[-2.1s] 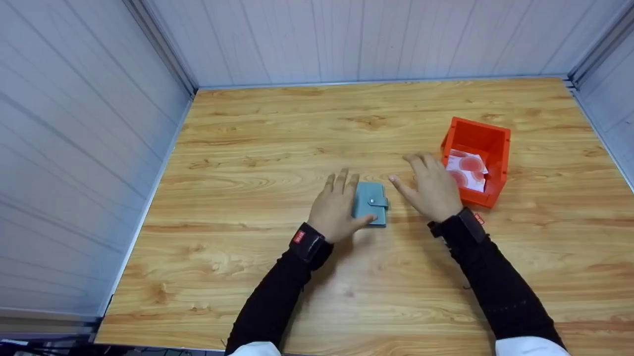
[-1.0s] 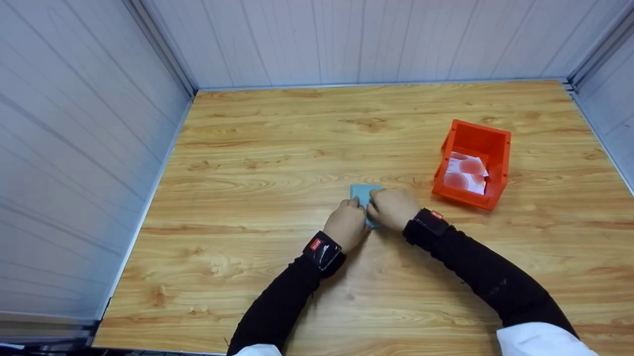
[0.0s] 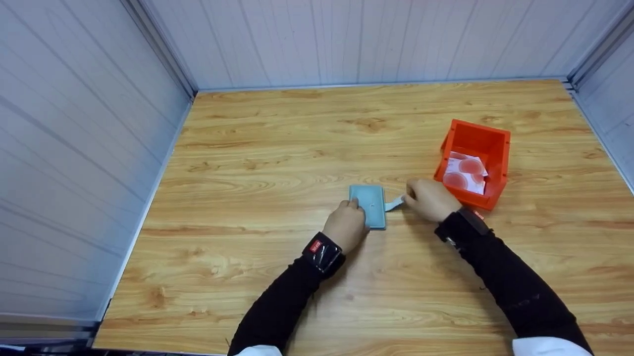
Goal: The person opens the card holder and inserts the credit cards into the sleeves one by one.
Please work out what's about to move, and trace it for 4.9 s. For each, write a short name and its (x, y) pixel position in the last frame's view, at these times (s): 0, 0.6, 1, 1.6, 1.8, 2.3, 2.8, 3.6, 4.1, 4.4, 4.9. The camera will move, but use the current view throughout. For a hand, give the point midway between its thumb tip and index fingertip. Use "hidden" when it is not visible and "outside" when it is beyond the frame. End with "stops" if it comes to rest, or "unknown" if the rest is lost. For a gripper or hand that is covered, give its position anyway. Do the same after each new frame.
light blue card holder: (368, 207) (368, 207) (367, 206) (367, 207) (359, 207) (350, 206) stops
white card with red circles: (464, 182) (464, 182) (464, 182) (464, 182) (464, 182) (464, 182) (464, 182) (464, 182) (464, 182) (459, 178) (450, 173)
left hand: (359, 218) (366, 213) (384, 215) (361, 205) (342, 206) (342, 213) stops
right hand: (403, 196) (400, 203) (396, 209) (390, 217) (389, 219) (390, 220) (391, 208) (443, 133) (451, 148) (448, 163) (454, 176)

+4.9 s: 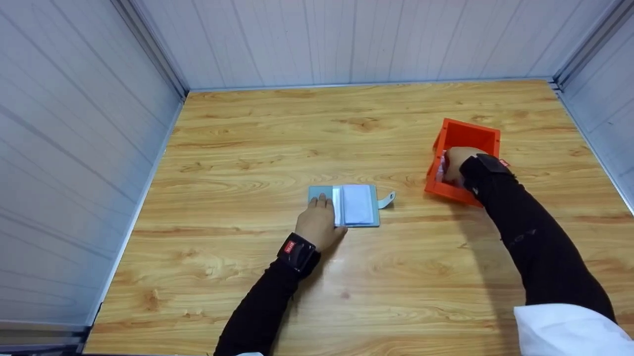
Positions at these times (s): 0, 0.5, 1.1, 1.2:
white card with red circles: (443, 171) (446, 172) (455, 171) (459, 170)
right hand: (446, 174) (445, 172) (456, 161) (458, 157)

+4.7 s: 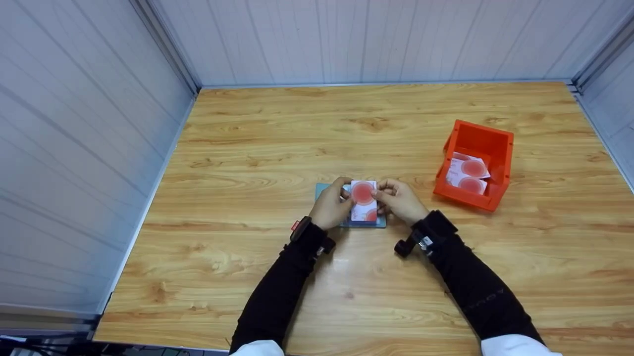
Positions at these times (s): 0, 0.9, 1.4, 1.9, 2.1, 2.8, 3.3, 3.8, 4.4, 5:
white card with red circles: (364, 201) (339, 195) (338, 200) (339, 199) (339, 198) (344, 203) (354, 204) (362, 204) stops
left hand: (350, 188) (326, 181) (326, 186) (325, 184) (324, 183) (329, 190) (338, 191) (343, 204) (351, 195) (340, 210)
right hand: (370, 191) (364, 196) (365, 206) (365, 207) unknown

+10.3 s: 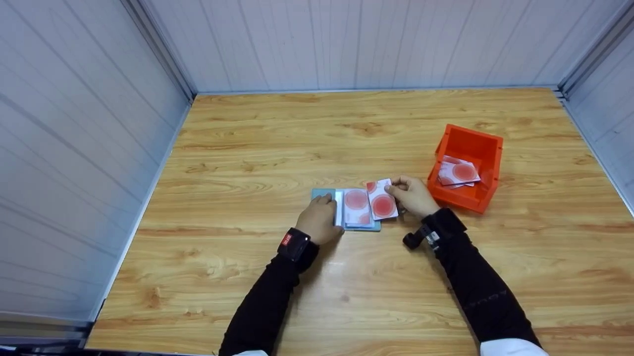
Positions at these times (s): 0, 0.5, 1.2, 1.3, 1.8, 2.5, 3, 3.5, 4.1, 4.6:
white card with red circles: (357, 207) (357, 207) (363, 205) (364, 203) (341, 199) (329, 206) (329, 206) (327, 206) stops
white card with red circles: (382, 200) (383, 200) (386, 199) (386, 199) (385, 199) (374, 201) (357, 206) (349, 206) (342, 207) (339, 207)
left hand: (334, 215) (350, 209) (361, 204) (360, 203) (337, 193) (315, 196) stops
right hand: (384, 187) (384, 187) (386, 185) (387, 185) (386, 186) (375, 189) (358, 194) (353, 196) (348, 197) (346, 199)

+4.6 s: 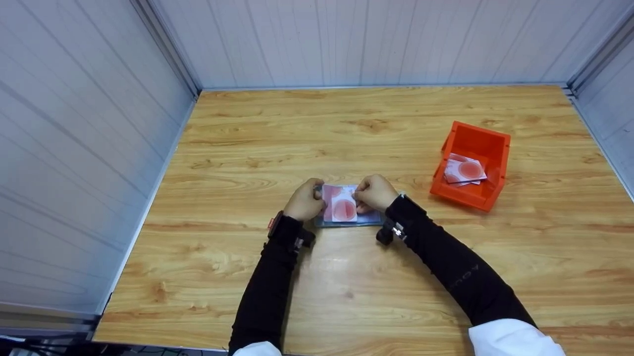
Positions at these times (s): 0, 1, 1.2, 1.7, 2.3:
left hand: (320, 191) (326, 194) (326, 195) (326, 195) (347, 210)
right hand: (351, 196) (356, 192) (354, 191) (352, 193) (381, 155)

